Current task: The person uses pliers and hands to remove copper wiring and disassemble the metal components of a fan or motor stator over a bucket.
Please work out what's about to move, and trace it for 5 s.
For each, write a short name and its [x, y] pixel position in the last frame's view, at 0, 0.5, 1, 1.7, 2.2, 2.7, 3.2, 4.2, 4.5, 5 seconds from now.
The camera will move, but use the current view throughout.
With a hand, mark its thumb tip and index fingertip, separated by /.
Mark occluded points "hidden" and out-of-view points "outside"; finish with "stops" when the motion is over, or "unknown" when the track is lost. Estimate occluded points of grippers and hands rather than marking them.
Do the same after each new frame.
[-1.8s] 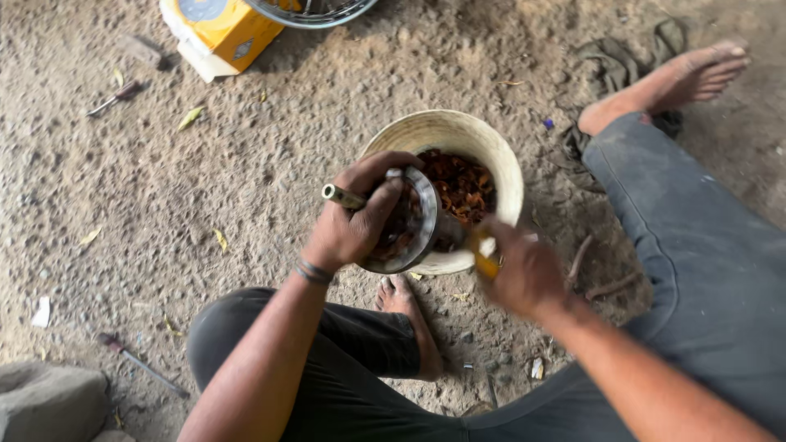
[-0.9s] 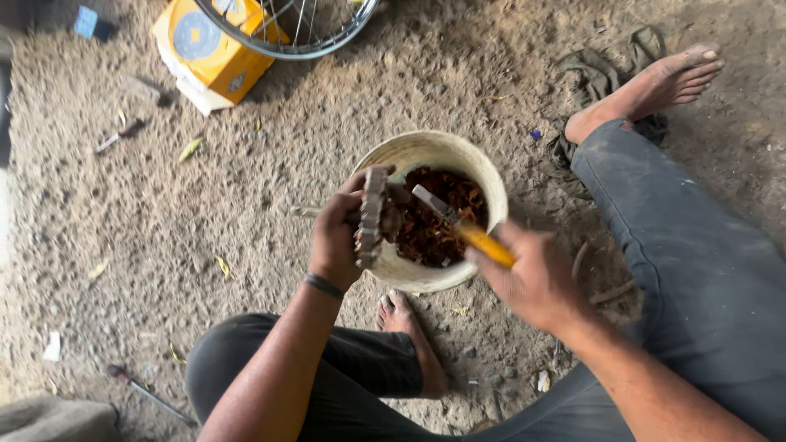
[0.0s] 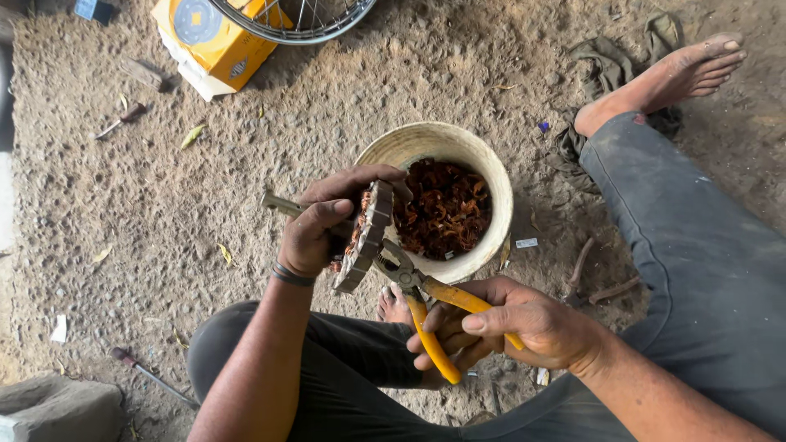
metal motor stator with shaft and copper windings: [364, 236] [375, 219] [389, 219] [376, 223] [368, 249] [384, 220] [394, 218] [385, 224] [406, 221] [398, 215]
yellow-handled pliers: [426, 291] [448, 263] [453, 237] [456, 247] [467, 263] [442, 259] [444, 259] [456, 239] [446, 271] [459, 241]
left hand: [343, 209]/[395, 173] [353, 196]/[381, 159] [373, 194]/[398, 170] [366, 195]/[391, 181] [375, 214]/[396, 212] [361, 192]/[393, 160] [366, 195]/[381, 154] [367, 194]/[400, 173] [376, 204]/[385, 159] [373, 186]/[390, 162]
right hand: [473, 317]/[427, 317] [446, 306]/[448, 305] [453, 271]/[457, 253] [464, 282]/[457, 252] [492, 302]/[489, 281] [457, 306]/[439, 307] [442, 309]/[456, 308] [459, 281]/[473, 274] [446, 312]/[426, 287] [449, 285]/[456, 275]

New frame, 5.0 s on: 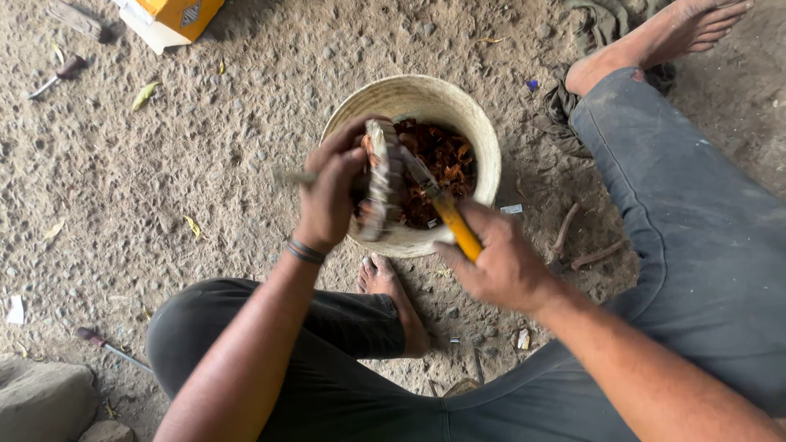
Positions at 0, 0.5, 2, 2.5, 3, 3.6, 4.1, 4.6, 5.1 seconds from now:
metal motor stator with shaft and copper windings: [379, 179] [379, 180] [345, 186] [364, 211] [363, 222] [416, 203] [364, 200] [383, 220] [376, 190]
yellow-handled pliers: [445, 206] [433, 208] [443, 231] [440, 245] [433, 267] [483, 191] [448, 214] [433, 283] [441, 193]
left hand: [352, 148]/[370, 122] [349, 159]/[365, 126] [317, 149]/[381, 126] [348, 184]/[399, 153] [365, 186]/[407, 169] [381, 171]/[398, 154] [348, 155]/[380, 149] [388, 200]/[409, 179] [351, 162]/[393, 150]
right hand: [435, 252]/[441, 242] [434, 255]/[434, 251] [461, 279]/[443, 238] [454, 288]/[436, 244] [433, 297]/[437, 283] [492, 188]/[502, 176] [456, 248]/[452, 213] [457, 334]/[419, 328] [451, 241]/[463, 150]

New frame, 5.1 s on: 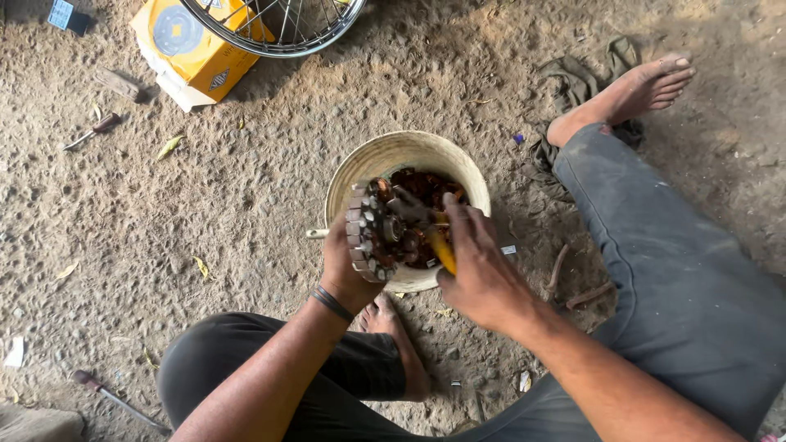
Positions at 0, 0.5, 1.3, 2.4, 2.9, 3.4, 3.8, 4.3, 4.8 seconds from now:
metal motor stator with shaft and copper windings: [375, 230] [378, 235] [380, 252] [390, 235] [391, 220] [398, 216] [359, 217] [359, 204] [363, 207]
yellow-handled pliers: [434, 233] [424, 245] [442, 281] [424, 263] [431, 242] [431, 260] [448, 249] [450, 238] [426, 240]
left hand: [353, 204]/[391, 195] [360, 211]/[389, 192] [377, 213]/[409, 207] [367, 199]/[393, 180] [359, 193]/[375, 178] [368, 196]/[374, 167] [347, 186]/[362, 172] [330, 180]/[349, 159] [335, 185]/[345, 153]
right hand: [443, 277]/[453, 195] [441, 296]/[440, 273] [451, 330]/[432, 312] [426, 327]/[397, 291] [433, 292]/[417, 231] [418, 299]/[405, 248] [461, 280]/[452, 239] [445, 269]/[443, 273] [425, 277]/[436, 262]

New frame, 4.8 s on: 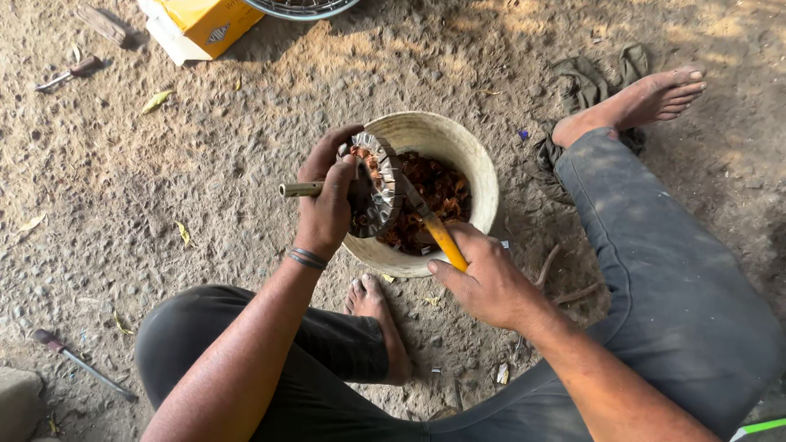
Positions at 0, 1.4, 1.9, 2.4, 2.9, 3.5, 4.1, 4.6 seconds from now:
metal motor stator with shaft and copper windings: [373, 185] [362, 192] [372, 200] [380, 208] [384, 191] [403, 231] [375, 194] [379, 190]
yellow-handled pliers: [434, 225] [481, 217] [435, 244] [434, 259] [439, 248] [467, 227] [442, 237] [437, 246]
left hand: [348, 158]/[359, 126] [348, 165]/[378, 144] [356, 165]/[386, 156] [367, 175]/[396, 158] [358, 155]/[378, 134] [396, 190]/[420, 192] [352, 162]/[374, 144] [353, 162]/[375, 137]
right hand: [429, 263]/[440, 248] [494, 266]/[488, 232] [439, 286]/[429, 256] [433, 304]/[437, 273] [446, 276]/[447, 253] [473, 218]/[489, 208] [446, 280]/[432, 255] [440, 296]/[451, 302]

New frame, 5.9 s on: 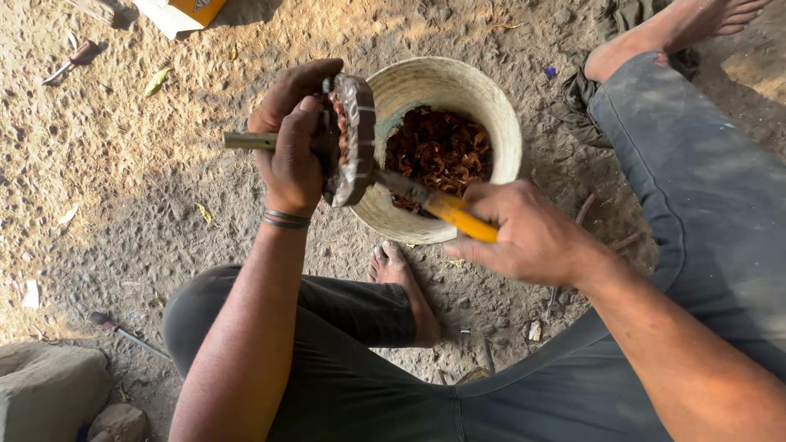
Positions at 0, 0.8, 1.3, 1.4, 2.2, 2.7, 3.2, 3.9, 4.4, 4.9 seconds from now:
metal motor stator with shaft and copper windings: [349, 140] [383, 166] [398, 171] [400, 165] [429, 170] [440, 162] [429, 155] [396, 163] [415, 188] [425, 239]
yellow-handled pliers: [436, 204] [462, 146] [453, 169] [465, 163] [487, 212] [483, 221] [483, 206] [465, 198] [431, 250] [423, 305]
left hand: [310, 106]/[329, 67] [355, 136]/[408, 131] [365, 134]/[417, 136] [361, 132]/[411, 141] [379, 124]/[409, 122] [435, 164]/[449, 158] [369, 121]/[406, 103] [367, 123]/[403, 105] [400, 158]/[434, 133] [437, 222]/[455, 182]
right hand: [456, 254]/[470, 245] [485, 196]/[473, 147] [466, 202]/[480, 165] [476, 199]/[502, 161] [480, 271]/[481, 246] [474, 298]/[468, 260] [481, 285]/[471, 245] [457, 218]/[461, 184] [410, 310]/[409, 305] [436, 383]/[420, 351]

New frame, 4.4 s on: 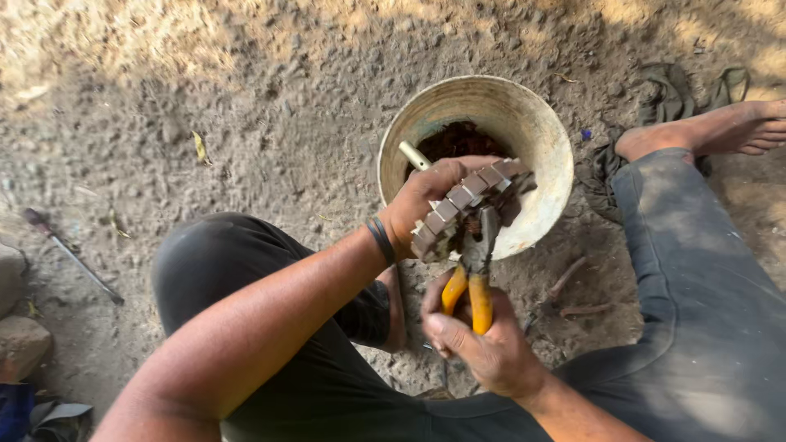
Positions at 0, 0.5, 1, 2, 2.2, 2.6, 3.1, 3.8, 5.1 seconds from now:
metal motor stator with shaft and copper windings: [469, 209] [458, 259] [442, 191] [421, 162] [420, 163] [434, 164] [441, 173] [450, 192] [445, 165]
yellow-handled pliers: [473, 273] [458, 324] [470, 243] [465, 266] [491, 258] [496, 233] [490, 238] [473, 262] [470, 273]
left hand: [469, 176]/[506, 166] [477, 247]/[506, 217] [425, 157]/[448, 149] [399, 129]/[444, 137] [402, 126]/[444, 133] [425, 127]/[455, 117] [434, 132]/[464, 124] [455, 152]/[487, 138] [432, 131]/[472, 111]
right hand: [435, 322]/[432, 317] [456, 403]/[439, 366] [456, 291]/[456, 258] [471, 312]/[453, 265] [489, 305]/[465, 256] [484, 286]/[488, 299] [478, 281]/[470, 256] [465, 306]/[467, 286] [483, 318]/[442, 287]

